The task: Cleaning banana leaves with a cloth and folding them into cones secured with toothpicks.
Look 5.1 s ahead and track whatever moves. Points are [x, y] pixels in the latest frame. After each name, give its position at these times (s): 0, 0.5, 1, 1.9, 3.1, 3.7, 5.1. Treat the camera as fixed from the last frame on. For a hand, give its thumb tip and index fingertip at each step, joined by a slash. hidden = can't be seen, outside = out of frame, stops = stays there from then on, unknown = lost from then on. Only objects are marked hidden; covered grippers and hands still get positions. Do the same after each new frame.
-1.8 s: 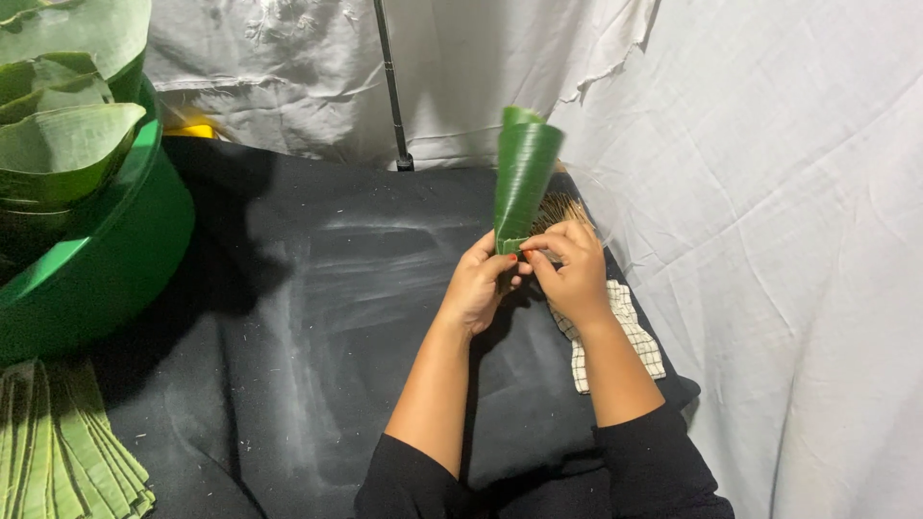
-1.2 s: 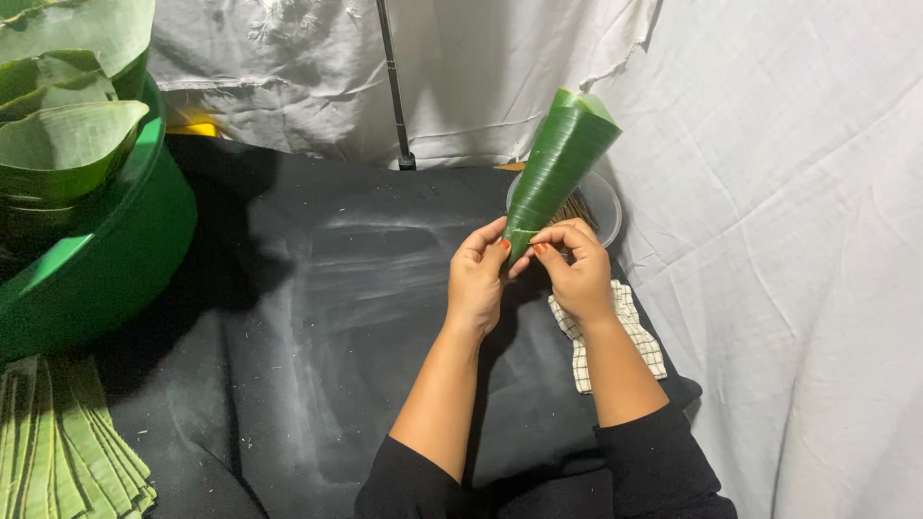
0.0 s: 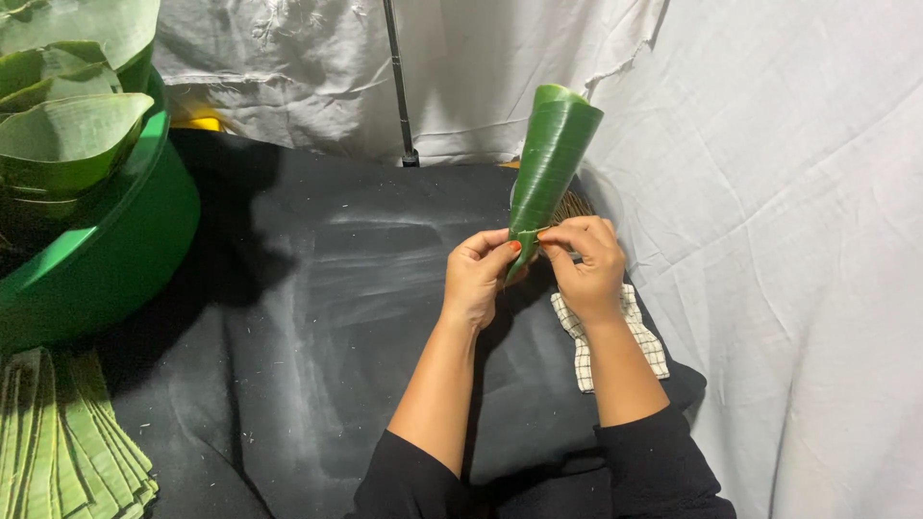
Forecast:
banana leaf cone: [548, 163] [548, 163] [553, 161] [552, 158] [598, 182] [591, 186] [541, 172]
left hand: [517, 246]/[513, 235] [523, 248]/[518, 234] [517, 243]/[514, 234] [522, 248]/[517, 230] [570, 309]/[558, 273] [513, 228]/[556, 284] [473, 223]/[539, 272]
right hand: [543, 234]/[540, 239] [543, 236]/[539, 243] [540, 239]/[536, 245] [543, 236]/[545, 235] [560, 248]/[617, 193] [588, 251]/[596, 203] [532, 278]/[544, 266]

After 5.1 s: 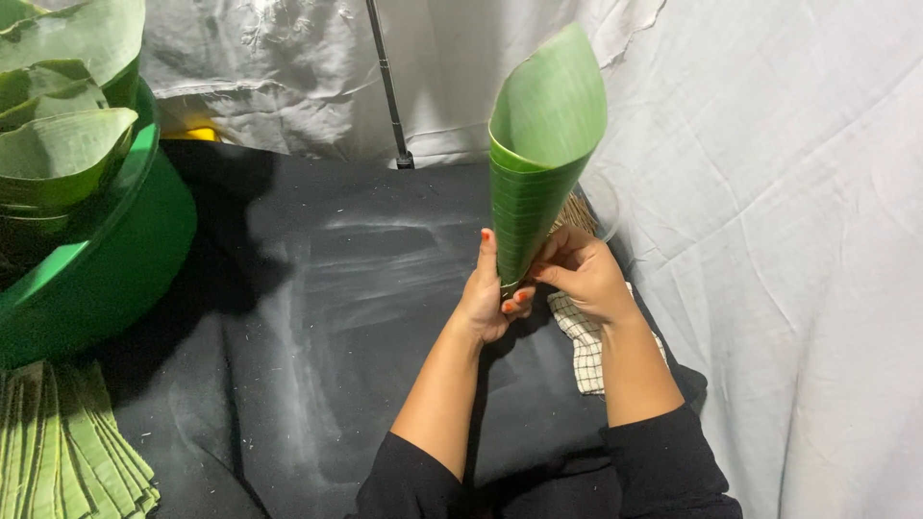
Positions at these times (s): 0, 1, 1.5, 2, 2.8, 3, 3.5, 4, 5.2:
banana leaf cone: [538, 166] [599, 189] [602, 186] [513, 173] outside outside outside outside outside
left hand: [470, 220]/[538, 267] [513, 236]/[543, 291] [522, 233]/[537, 273] [448, 248]/[468, 300] outside/[39, 285] outside outside outside outside
right hand: [531, 273]/[544, 261] [543, 273]/[567, 194] [545, 277]/[555, 205] [478, 295]/[513, 183] outside unknown

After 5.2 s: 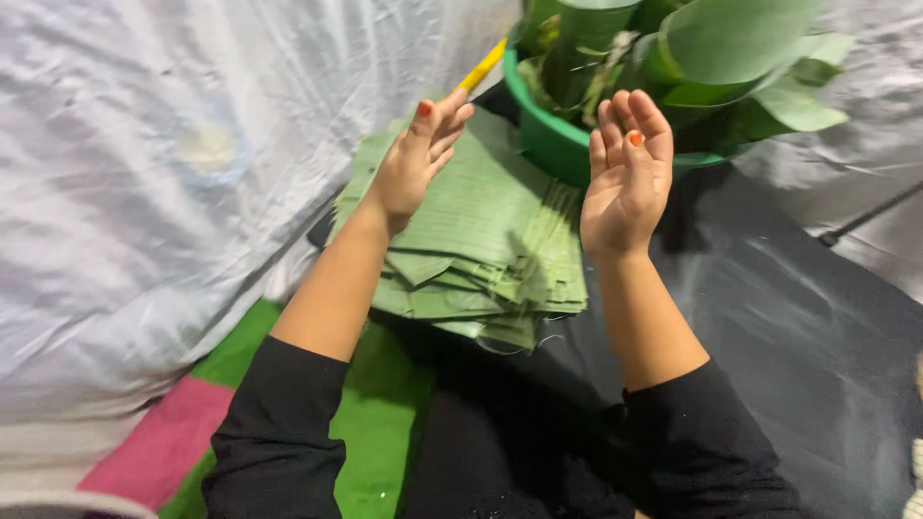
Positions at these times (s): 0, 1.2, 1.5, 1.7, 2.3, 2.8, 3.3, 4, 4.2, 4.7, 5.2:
flat banana leaf sheet: [464, 199] [459, 215] [475, 246] [489, 255] [631, 317] [785, 368] [766, 373] [783, 379] [783, 374] [782, 365] [780, 367]
white checkered cloth: [917, 469] [917, 469] [917, 469] [917, 469] [917, 469] [917, 469] [917, 469] outside outside [778, 402] [871, 444]
left hand: [421, 98]/[460, 88] [376, 282]/[380, 261] [391, 308]/[399, 282] [407, 313]/[414, 285] [529, 350]/[543, 308] [683, 375]/[696, 338] [694, 363]/[693, 317] [690, 356]/[695, 326] [687, 355]/[695, 345] [679, 362]/[681, 355] [684, 356]/[684, 351]
right hand: [632, 134]/[641, 95] [537, 268]/[544, 239] [555, 290]/[565, 264] [576, 307]/[584, 280] [723, 398]/[743, 345] [873, 465]/[915, 419] [839, 467]/[844, 434] outside outside [725, 382]/[736, 351] [836, 421]/[839, 398]

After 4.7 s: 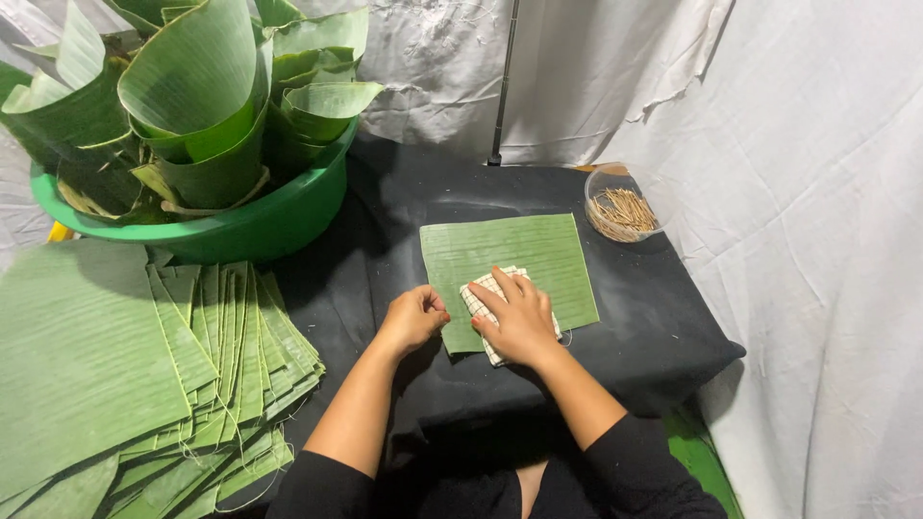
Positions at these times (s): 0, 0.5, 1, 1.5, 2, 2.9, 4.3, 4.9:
flat banana leaf sheet: [508, 271] [507, 274] [509, 274] [503, 270] [507, 286] stops
white checkered cloth: [508, 313] [583, 289] [504, 288] [574, 264] [503, 282] [483, 268] [543, 265] [573, 291]
right hand: [476, 319]/[470, 288] [563, 283]/[557, 263] [481, 283]/[472, 263] [560, 246]/[553, 242] [482, 281]/[471, 254] [453, 269]/[454, 237] [527, 249]/[527, 234] [558, 271]/[557, 259]

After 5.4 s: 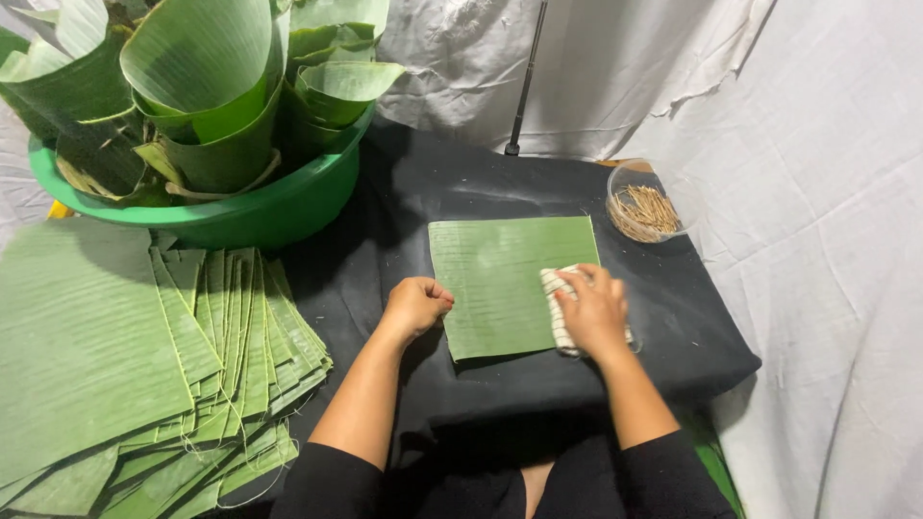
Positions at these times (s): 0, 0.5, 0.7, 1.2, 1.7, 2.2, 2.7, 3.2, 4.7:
white checkered cloth: [577, 307] [566, 305] [523, 313] [525, 317] [521, 309] [439, 301] [508, 293] [456, 264] [509, 234]
left hand: [449, 310]/[451, 305] [451, 307]/[453, 303] [452, 307]/[453, 303] [448, 304]/[443, 294] [578, 335]/[558, 301] [477, 305]/[474, 292] [553, 308]/[549, 284] [481, 265]/[479, 259] [546, 251]/[536, 229]
right hand: [560, 294]/[560, 278] [557, 284]/[555, 268] [510, 297]/[508, 280] [601, 321]/[596, 302] stops

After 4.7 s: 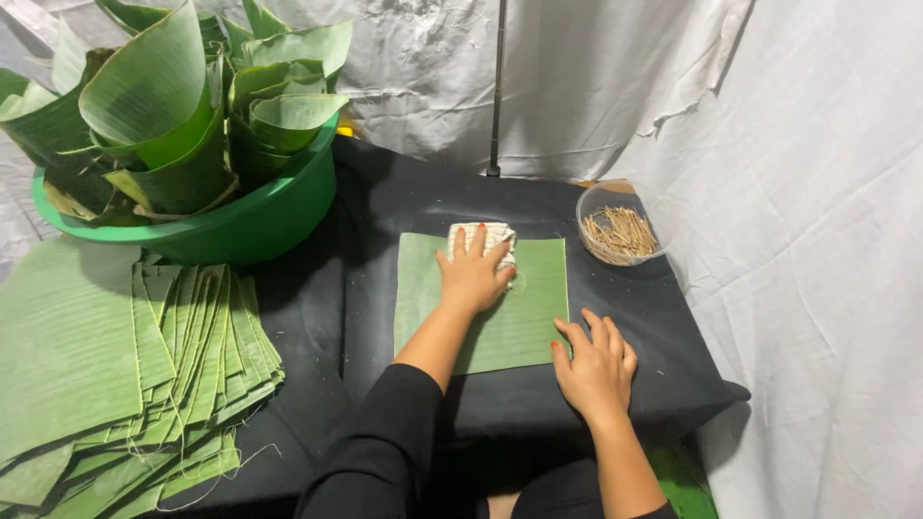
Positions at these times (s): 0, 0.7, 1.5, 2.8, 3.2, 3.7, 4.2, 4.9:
flat banana leaf sheet: [482, 304] [484, 300] [487, 300] [490, 304] [490, 304] [486, 302] [486, 332] [494, 291]
white checkered cloth: [480, 252] [472, 279] [458, 320] [300, 345] stops
left hand: [513, 269]/[507, 248] [490, 296]/[495, 263] [482, 338]/[481, 315] [405, 399]/[412, 366] [405, 371]/[403, 373] [397, 366]/[404, 359] [392, 379]/[413, 365] [403, 254]/[406, 263]
right hand: [558, 346]/[559, 328] [557, 344]/[560, 323] [560, 342]/[562, 323] [564, 346]/[566, 325] [563, 343]/[565, 325] [564, 353]/[551, 340] [582, 372]/[568, 359] [587, 249]/[587, 258]

